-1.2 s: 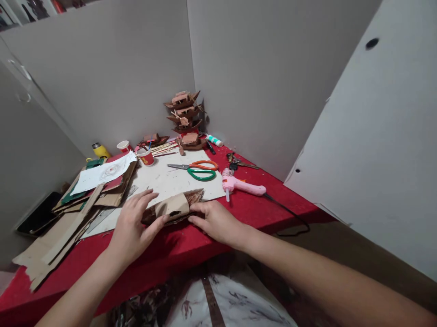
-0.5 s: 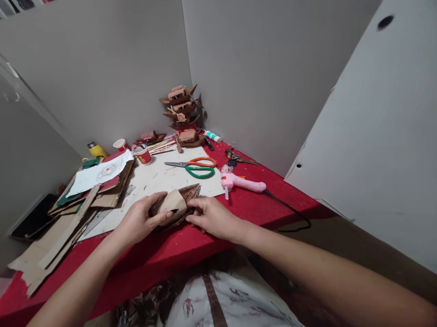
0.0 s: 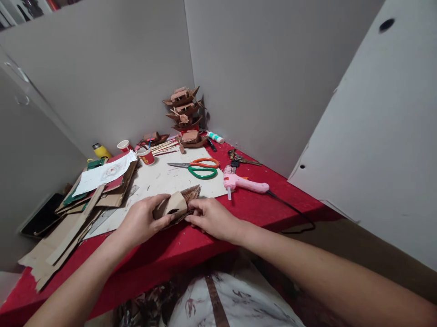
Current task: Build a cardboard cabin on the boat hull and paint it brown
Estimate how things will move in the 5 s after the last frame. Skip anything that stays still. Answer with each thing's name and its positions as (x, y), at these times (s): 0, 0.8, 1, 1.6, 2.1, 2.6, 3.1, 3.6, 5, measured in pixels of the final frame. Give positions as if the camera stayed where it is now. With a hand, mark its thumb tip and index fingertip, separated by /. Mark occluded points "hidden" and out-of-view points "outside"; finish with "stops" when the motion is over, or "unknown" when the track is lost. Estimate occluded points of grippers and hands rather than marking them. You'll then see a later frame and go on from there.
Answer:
brown model boat with cardboard cabin: (175, 207) (175, 208) (174, 207) (172, 211) (174, 213) (174, 213) (172, 218) (173, 217) (144, 210)
left hand: (172, 215)/(171, 198) (173, 215)/(173, 198) (169, 218)/(166, 196) (166, 227)/(156, 211) (171, 225)/(163, 208) (170, 224)/(167, 209) (174, 236)/(164, 205) (172, 228)/(166, 205) unknown
right hand: (187, 218)/(188, 221) (188, 218)/(182, 209) (187, 217)/(181, 216) (183, 223)/(177, 220) (183, 224)/(178, 225) (185, 223)/(181, 225) (187, 223)/(175, 205) (186, 230)/(167, 197) (141, 238)/(143, 226)

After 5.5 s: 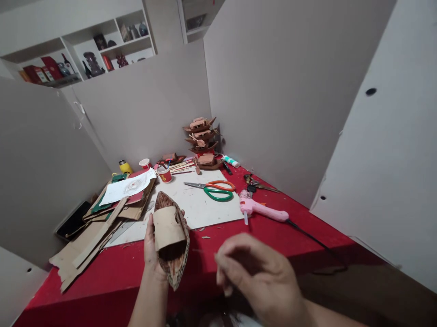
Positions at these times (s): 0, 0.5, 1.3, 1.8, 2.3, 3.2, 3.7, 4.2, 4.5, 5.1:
brown model boat with cardboard cabin: (170, 236) (201, 265) (210, 307) (213, 315) (217, 321) (218, 321) (210, 307) (179, 254) (181, 252) (210, 321)
left hand: (155, 213)/(173, 209) (186, 230)/(200, 227) (187, 254)/(204, 246) (189, 256)/(207, 249) (195, 259)/(209, 248) (200, 262)/(214, 251) (189, 250)/(207, 249) (150, 233)/(175, 226) (150, 235)/(175, 227) (198, 251)/(224, 267)
right hand: (213, 256)/(211, 260) (197, 227)/(192, 219) (203, 276)/(195, 267) (205, 277)/(197, 275) (212, 283)/(201, 274) (215, 286)/(197, 279) (209, 275)/(198, 242) (201, 293)/(193, 289) (198, 287)/(200, 295) (212, 262)/(193, 257)

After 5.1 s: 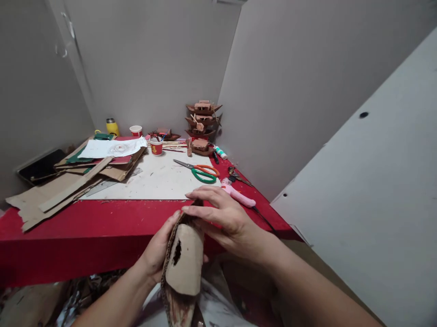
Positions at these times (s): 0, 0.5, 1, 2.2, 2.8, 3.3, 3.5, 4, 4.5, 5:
brown model boat with cardboard cabin: (184, 261) (191, 283) (187, 280) (196, 293) (197, 288) (199, 284) (199, 283) (190, 263) (177, 218) (155, 171)
left hand: (181, 212)/(201, 227) (186, 236)/(205, 249) (161, 295)/(186, 253) (178, 292)/(191, 263) (195, 291)/(188, 274) (189, 294)/(195, 291) (184, 297)/(196, 276) (158, 256)/(175, 255) (155, 212)/(165, 216) (141, 177)/(148, 170)
right hand: (197, 219)/(182, 212) (202, 242)/(196, 248) (200, 256)/(191, 255) (209, 280)/(202, 288) (208, 261)/(203, 272) (216, 259)/(209, 269) (214, 261)/(217, 279) (201, 248)/(194, 250) (189, 206)/(183, 210) (199, 157)/(198, 154)

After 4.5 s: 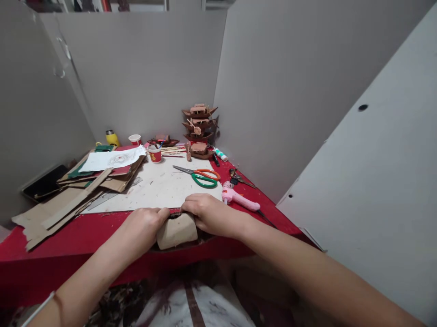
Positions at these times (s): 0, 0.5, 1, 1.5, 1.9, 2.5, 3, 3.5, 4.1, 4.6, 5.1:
brown model boat with cardboard cabin: (177, 229) (154, 180) (158, 175) (162, 182) (168, 188) (170, 196) (171, 200) (173, 200) (174, 201) (173, 198) (159, 184)
pink hot glue gun: (238, 198) (238, 198) (232, 197) (260, 189) (223, 207) (190, 200) (183, 195) (186, 185) (187, 187) (193, 185) (221, 192)
left hand: (154, 224)/(164, 227) (140, 188)/(147, 180) (154, 179)/(155, 180) (145, 186)/(151, 181) (149, 190)/(158, 187) (153, 197)/(162, 192) (155, 198)/(160, 195) (157, 199)/(161, 195) (156, 199)/(160, 196) (155, 198)/(159, 197) (154, 188)/(146, 189)
right hand: (189, 216)/(183, 220) (196, 164)/(196, 161) (231, 199)/(232, 198) (251, 196)/(249, 183) (202, 208)/(194, 195) (183, 206)/(192, 210) (176, 203)/(164, 192) (176, 193)/(171, 193) (177, 196)/(168, 188) (182, 192)/(174, 185) unknown

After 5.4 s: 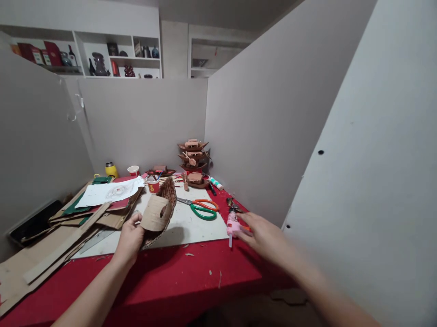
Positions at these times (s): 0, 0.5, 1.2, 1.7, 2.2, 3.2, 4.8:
brown model boat with cardboard cabin: (158, 213) (183, 218) (178, 247) (181, 247) (180, 247) (177, 248) (178, 251)
left hand: (157, 220)/(149, 222) (191, 239)/(180, 226) (163, 251)/(154, 250) (170, 257)/(164, 252) (171, 256)/(173, 240) (175, 263)/(170, 237) (175, 269)/(168, 236)
right hand: (232, 229)/(230, 220) (190, 233)/(182, 227) (190, 234)/(186, 235) (200, 268)/(192, 254) (194, 264)/(184, 264) (184, 261)/(179, 254) unknown

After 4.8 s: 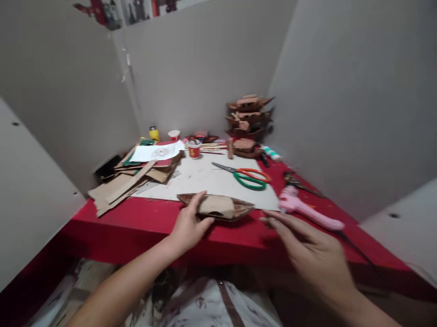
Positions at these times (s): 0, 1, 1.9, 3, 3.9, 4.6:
left hand: (212, 220)/(207, 193) (218, 215)/(218, 196) (216, 214)/(215, 198) (211, 221)/(208, 197) stops

